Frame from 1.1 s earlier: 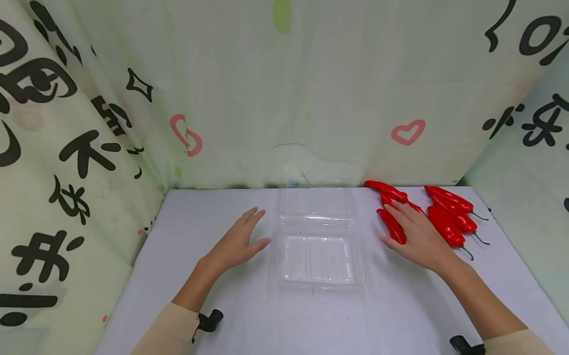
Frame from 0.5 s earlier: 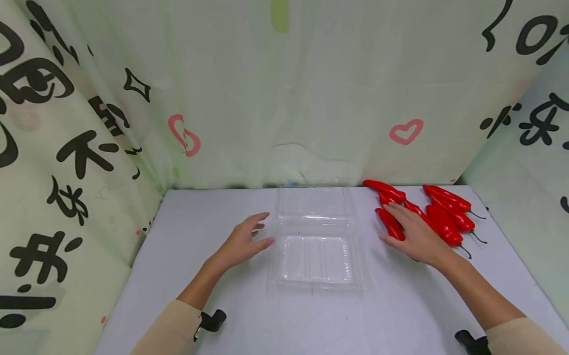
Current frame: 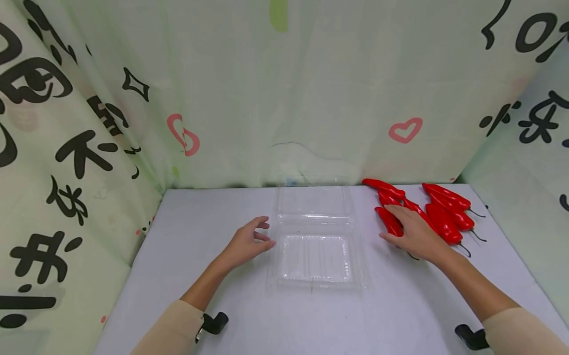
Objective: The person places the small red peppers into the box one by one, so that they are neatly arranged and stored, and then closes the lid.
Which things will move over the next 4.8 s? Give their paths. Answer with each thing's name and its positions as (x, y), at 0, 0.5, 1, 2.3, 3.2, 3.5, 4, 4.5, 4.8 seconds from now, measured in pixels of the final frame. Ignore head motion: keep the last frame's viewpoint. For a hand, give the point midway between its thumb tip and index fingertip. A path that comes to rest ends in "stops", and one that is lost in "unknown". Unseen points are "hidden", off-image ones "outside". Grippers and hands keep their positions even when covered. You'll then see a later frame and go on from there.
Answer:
small red pepper: (391, 223) (391, 223) (391, 223) (387, 225) (390, 219) (389, 216) (379, 213) (364, 213) (354, 214)
right hand: (389, 224) (391, 224) (392, 225) (391, 230) (397, 224) (397, 222) (388, 218) (375, 217) (366, 219)

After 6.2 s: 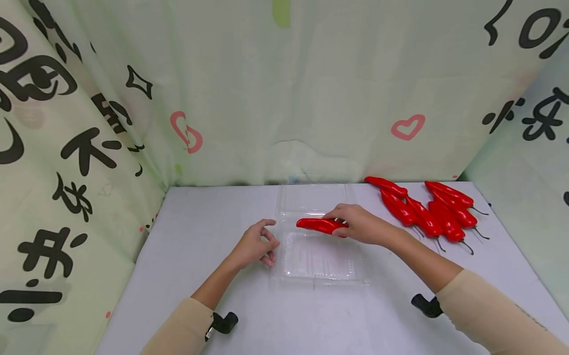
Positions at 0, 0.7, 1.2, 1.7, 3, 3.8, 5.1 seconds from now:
small red pepper: (321, 226) (311, 231) stops
right hand: (335, 227) (325, 231) (326, 236) (326, 237) (326, 233) (331, 230) (384, 212)

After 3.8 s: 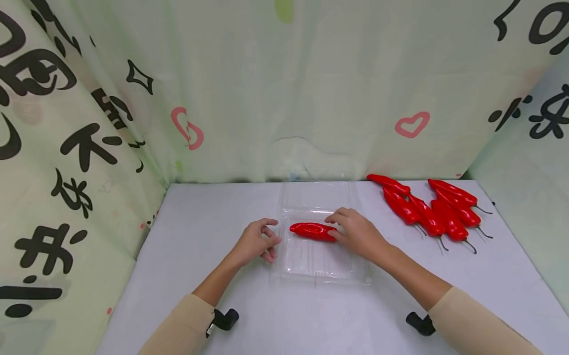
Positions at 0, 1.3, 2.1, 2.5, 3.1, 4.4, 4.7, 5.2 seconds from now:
right hand: (333, 228) (387, 210) (400, 203) (401, 203) (402, 203) (402, 207) stops

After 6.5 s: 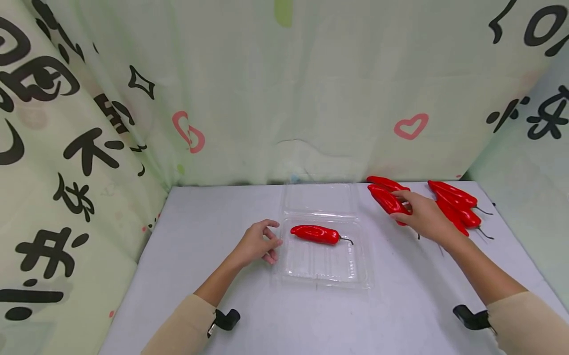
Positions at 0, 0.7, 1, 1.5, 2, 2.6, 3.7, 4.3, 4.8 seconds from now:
small red pepper: (389, 202) (369, 208) (359, 211) (340, 219) (325, 223) (315, 233) (316, 243) stops
right hand: (396, 206) (379, 212) (370, 217) (352, 222) (337, 225) (327, 233) (327, 245) stops

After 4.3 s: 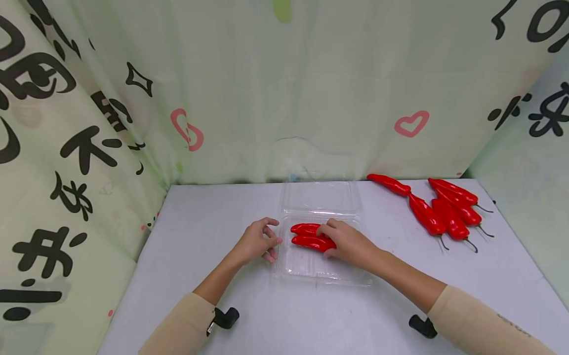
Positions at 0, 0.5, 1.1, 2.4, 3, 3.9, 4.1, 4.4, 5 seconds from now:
right hand: (327, 246) (327, 246) (328, 246) (348, 232) (377, 222) (420, 214) (425, 213) (429, 213) (432, 215)

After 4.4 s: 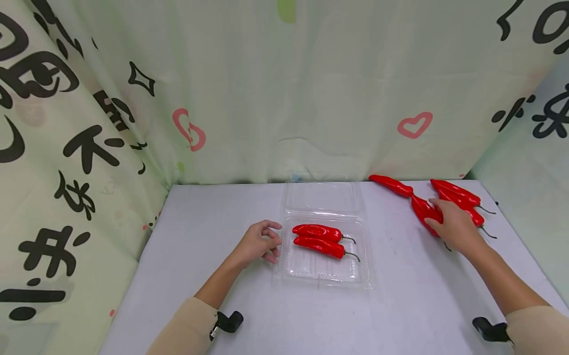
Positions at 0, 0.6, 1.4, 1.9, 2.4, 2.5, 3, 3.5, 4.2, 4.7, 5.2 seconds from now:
small red pepper: (428, 215) (427, 216) (425, 218) (423, 217) (422, 218) (422, 218) (423, 216) (412, 209) (388, 207) (367, 211) (346, 218)
right hand: (431, 214) (434, 217) (431, 219) (430, 221) (430, 221) (431, 222) (429, 217) (418, 212) (397, 211) (377, 216) (358, 221)

